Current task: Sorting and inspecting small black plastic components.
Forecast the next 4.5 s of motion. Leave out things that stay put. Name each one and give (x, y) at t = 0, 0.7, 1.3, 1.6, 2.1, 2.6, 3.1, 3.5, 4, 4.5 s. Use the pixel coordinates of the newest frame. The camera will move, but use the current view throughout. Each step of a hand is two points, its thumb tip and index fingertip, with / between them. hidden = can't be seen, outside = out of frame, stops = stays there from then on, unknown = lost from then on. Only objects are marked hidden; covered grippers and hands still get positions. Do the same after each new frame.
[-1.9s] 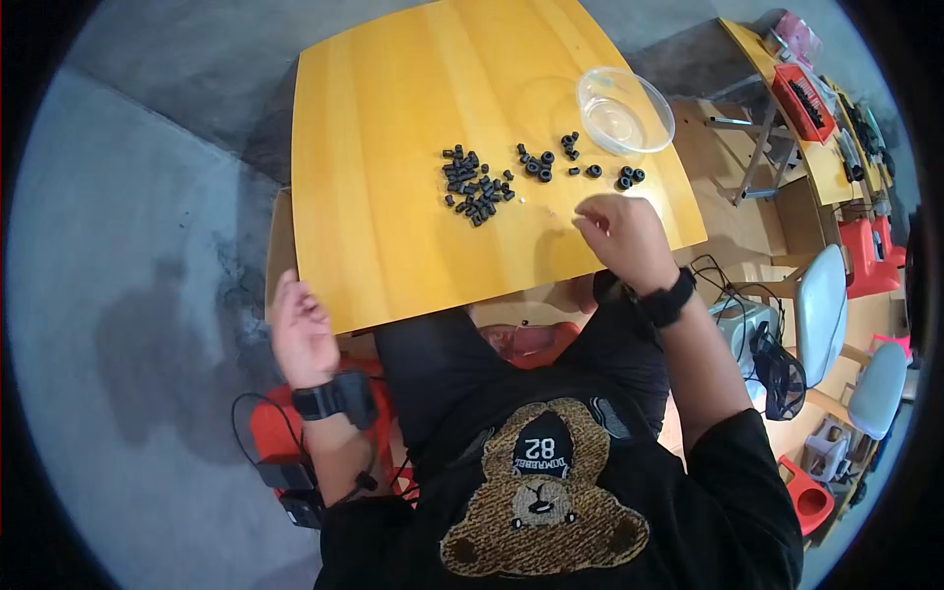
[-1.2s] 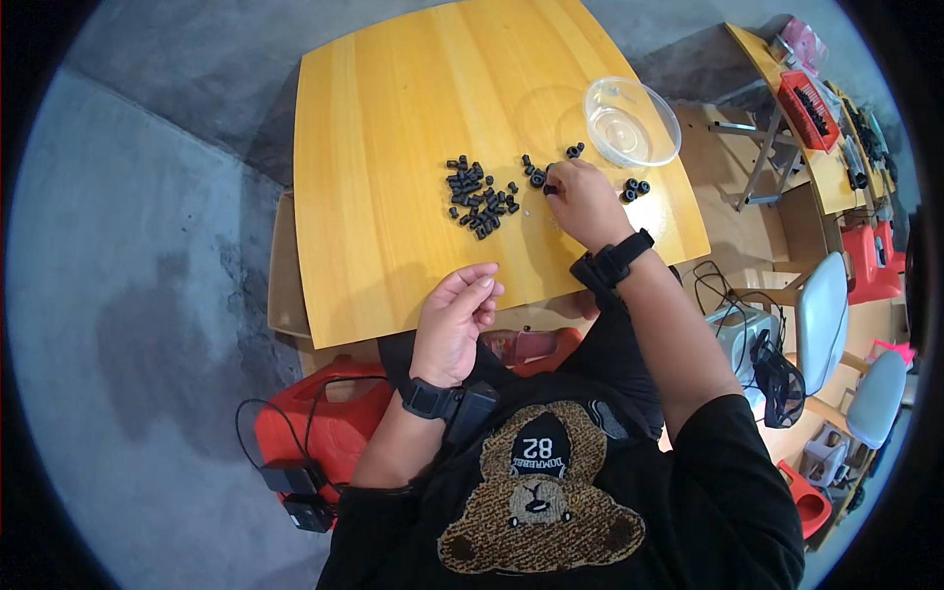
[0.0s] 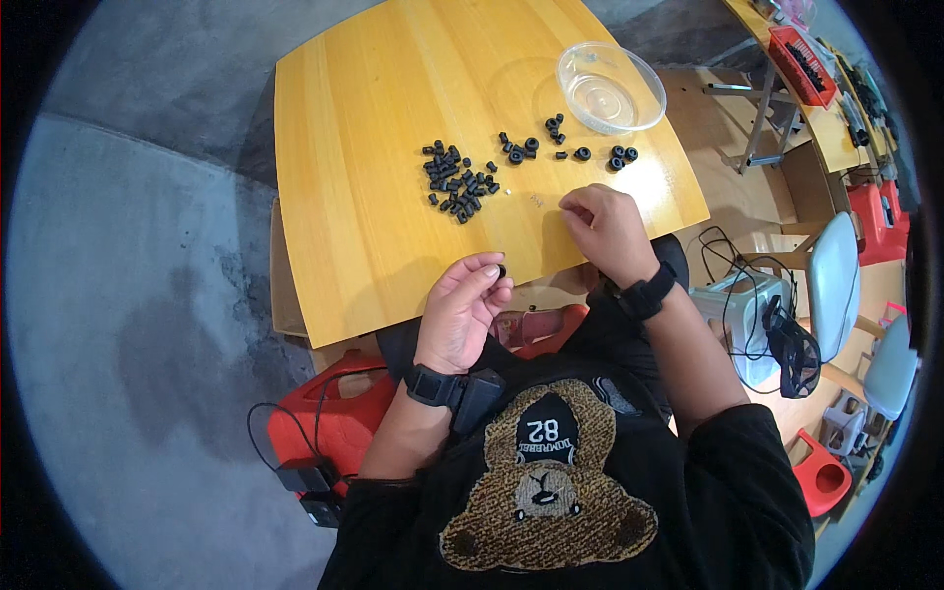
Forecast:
black plastic round cap: (500, 271) (489, 270) (525, 282) (526, 289) (537, 308) (512, 295) (498, 285) (506, 285) (500, 286) (516, 289)
small black plastic cylinder: (561, 155) (561, 155) (561, 155) (561, 155) (561, 155) (561, 155) (561, 155) (561, 155) (571, 169) (553, 264)
left hand: (487, 271)/(496, 259) (479, 268)/(484, 252) (511, 286)/(518, 267) (512, 287)/(521, 272) (523, 306)/(534, 301) (500, 290)/(509, 281) (490, 282)/(501, 272) (495, 282)/(506, 272) (489, 284)/(499, 274) (502, 284)/(514, 272)
right hand: (572, 212)/(573, 209) (546, 222)/(549, 219) (547, 293)/(547, 283) (550, 301)/(550, 291) (545, 316)/(543, 298) (577, 172)/(575, 164) (565, 161)/(571, 165) (580, 205)/(586, 206) (577, 170)/(582, 170) (565, 267)/(558, 257)

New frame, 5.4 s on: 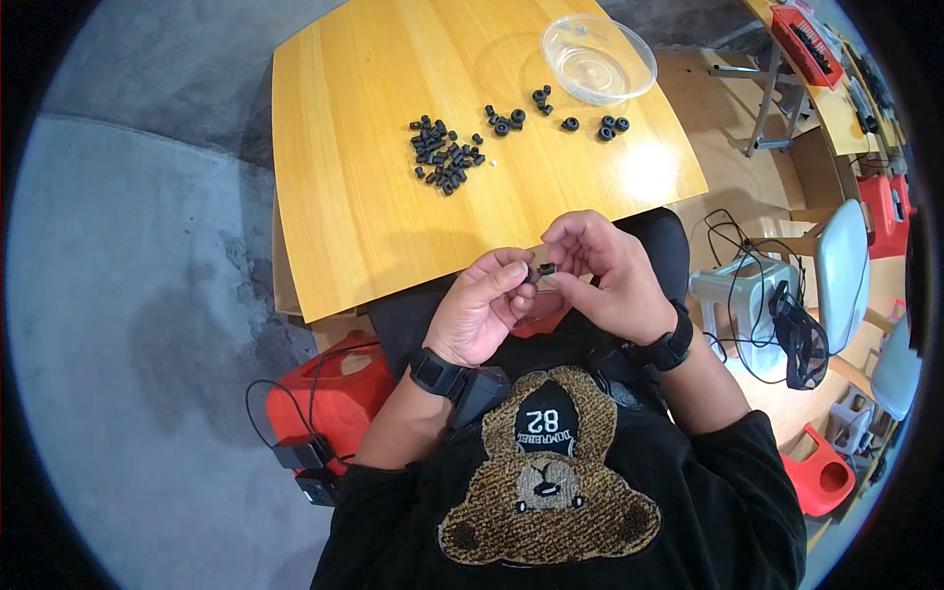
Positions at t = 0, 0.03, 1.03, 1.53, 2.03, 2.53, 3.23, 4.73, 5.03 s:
black plastic round cap: (529, 274) (531, 274) (531, 273) (533, 276) (525, 264) (532, 268) (536, 269) (541, 287) (543, 293)
left hand: (511, 265)/(523, 255) (512, 267)/(523, 256) (517, 262)/(522, 255) (523, 271)/(521, 258) (508, 260)/(522, 249) (513, 262)/(526, 252) (517, 265)/(531, 255) (530, 280)/(521, 254) (530, 287)/(525, 261)
right hand: (556, 277)/(553, 241) (558, 276)/(555, 237) (551, 275)/(546, 266) (546, 279)/(543, 267) (554, 272)/(553, 265) (555, 272)/(557, 262) (558, 273)/(559, 263) (549, 306)/(529, 276) (546, 310)/(527, 285)

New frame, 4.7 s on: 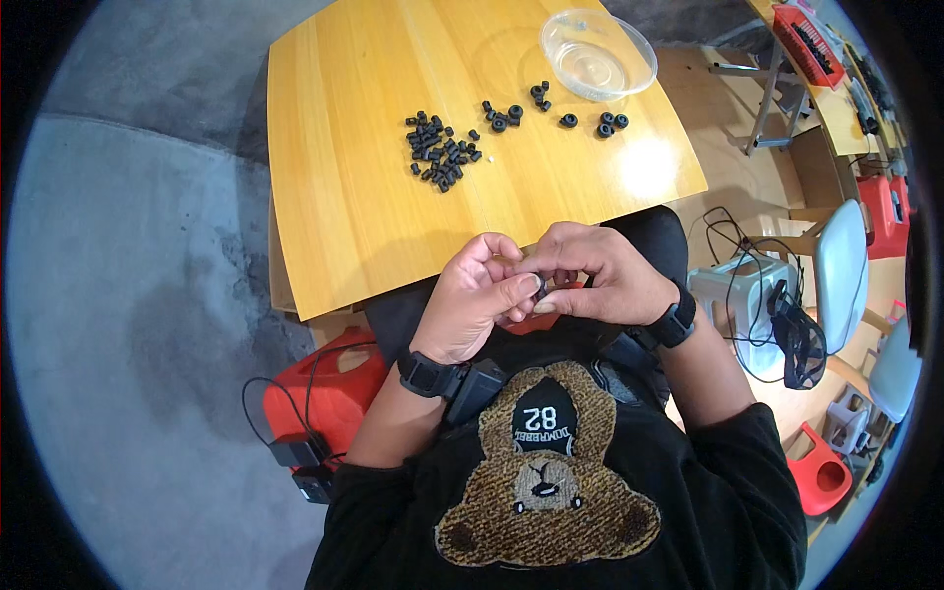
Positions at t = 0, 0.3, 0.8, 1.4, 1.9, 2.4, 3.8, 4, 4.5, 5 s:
black plastic round cap: (538, 286) (540, 292) (531, 294) (523, 286) (519, 272) (513, 282) (477, 242) (480, 247) (482, 249) (492, 241)
left hand: (527, 279)/(518, 252) (527, 286)/(522, 259) (522, 290)/(518, 260) (516, 286)/(516, 255) (503, 273)/(504, 242) (494, 273)/(506, 253) (462, 232)/(480, 216) (466, 235)/(486, 219) (470, 241)/(490, 231) (480, 241)/(506, 226)
right hand: (546, 306)/(526, 274) (543, 310)/(524, 284) (534, 317)/(513, 290) (527, 314)/(512, 281) (524, 294)/(505, 273) (516, 305)/(503, 283) (483, 260)/(473, 220) (495, 261)/(484, 226) (494, 263)/(484, 239) (507, 255)/(496, 225)

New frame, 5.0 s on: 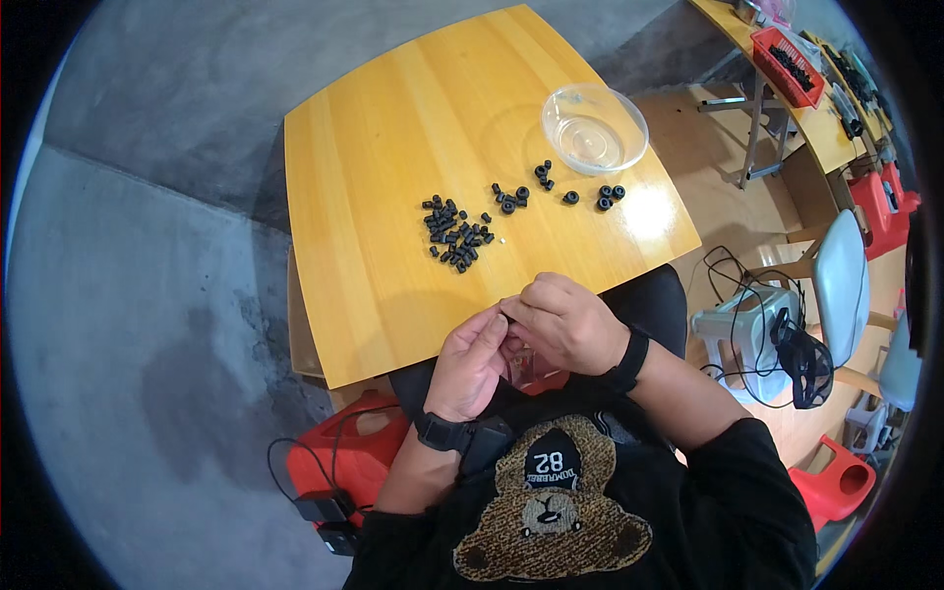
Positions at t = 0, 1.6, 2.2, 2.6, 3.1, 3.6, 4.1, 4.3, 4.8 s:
black plastic round cap: (507, 206) (507, 206) (507, 206) (507, 206) (507, 206) (508, 234) (509, 266) (505, 275) (504, 275)
left hand: (497, 319)/(519, 304) (487, 330)/(517, 314) (281, 329)/(296, 325) (267, 350)/(270, 345) (440, 310)/(446, 297) (481, 279)/(485, 265) (498, 265)/(504, 261) (494, 274)/(496, 267) (496, 278)/(499, 270)
right hand: (522, 330)/(511, 306) (493, 367)/(489, 301) (567, 325)/(565, 304) (571, 289)/(572, 278) (523, 212)/(514, 204) (525, 233)/(514, 221) (512, 284)/(511, 260) (591, 202)/(589, 192) (586, 151)/(582, 148)

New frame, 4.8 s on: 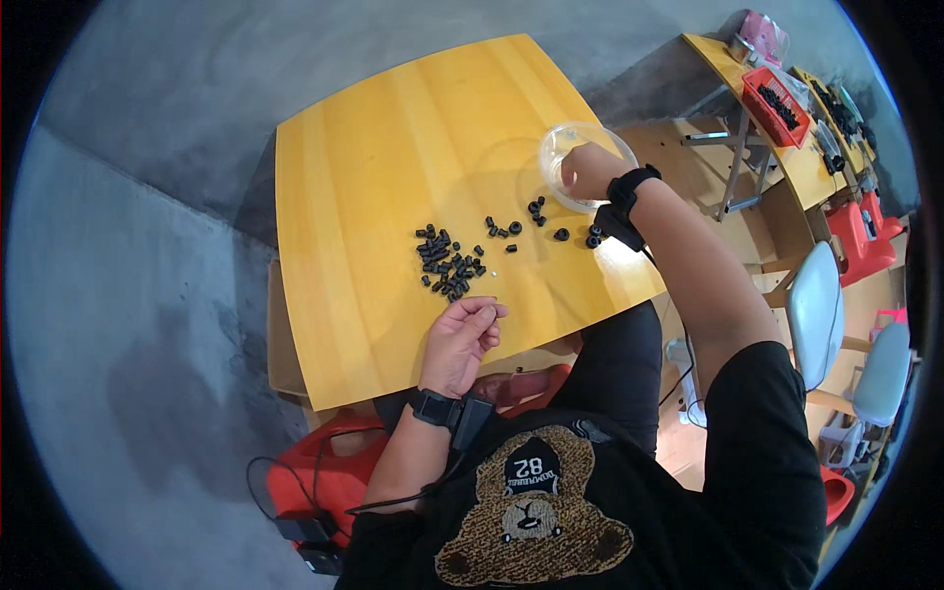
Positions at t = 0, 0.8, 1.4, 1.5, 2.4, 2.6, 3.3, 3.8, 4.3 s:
black plastic round cap: (496, 308) (495, 311) (492, 309) (490, 314) (485, 360) (482, 363) (492, 361) (514, 335) (533, 310)
tiny metal insert: hidden hidden (580, 171) (571, 194) hidden hidden hidden hidden hidden
left hand: (486, 310)/(490, 302) (487, 311)/(494, 302) (484, 306)/(489, 298) (482, 305)/(487, 297) (474, 353)/(480, 344) (472, 355)/(478, 346) (482, 352)/(488, 343) (513, 338)/(515, 331) (542, 306)/(538, 299)
right hand: (577, 188)/(573, 185) (583, 182)/(585, 177) (587, 174)/(582, 175) (579, 193)/(572, 194) (553, 252)/(547, 250) (557, 254)/(549, 251) (550, 262)/(547, 258) (555, 243)/(555, 239) (553, 255)/(548, 250)

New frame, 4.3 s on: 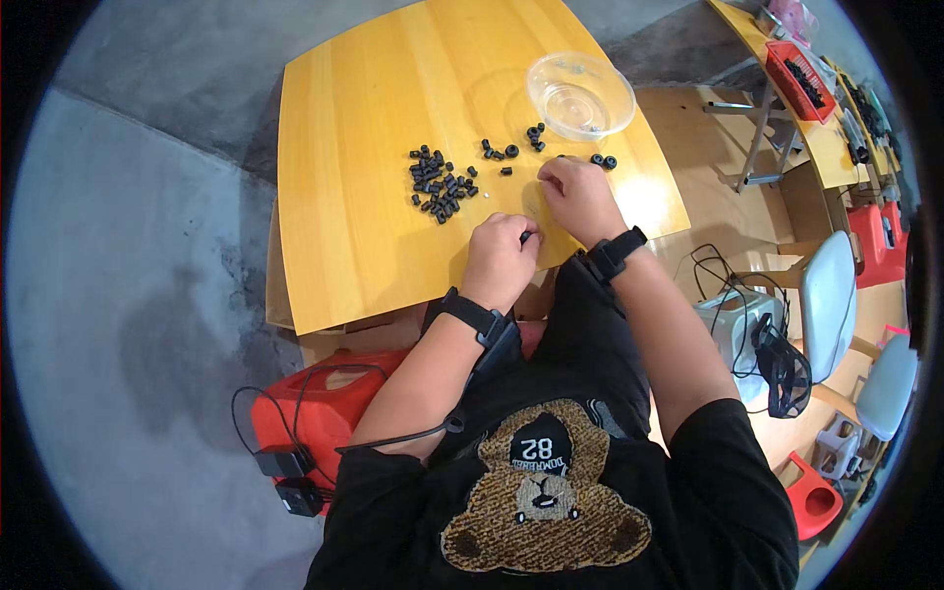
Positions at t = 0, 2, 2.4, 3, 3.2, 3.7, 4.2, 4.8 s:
black plastic round cap: (525, 236) (502, 315) (504, 321) (508, 334) (510, 335) (496, 323) (467, 312) (488, 319)
small black plastic cylinder: (506, 171) (506, 171) (506, 171) (506, 171) (506, 171) (506, 171) (506, 171) (500, 284)
left hand: (537, 234)/(533, 227) (493, 324)/(496, 301) (504, 333)/(501, 305) (498, 336)/(506, 316) (498, 340)/(508, 321) (487, 321)/(496, 310) (454, 311)/(463, 299) (475, 310)/(484, 304)
right hand: (552, 182)/(547, 178) (537, 315)/(533, 306) (536, 321)/(532, 310) (521, 342)/(521, 344) (520, 342)/(525, 338) (499, 333)/(495, 314) (525, 171)/(518, 152) (510, 291)/(510, 283)

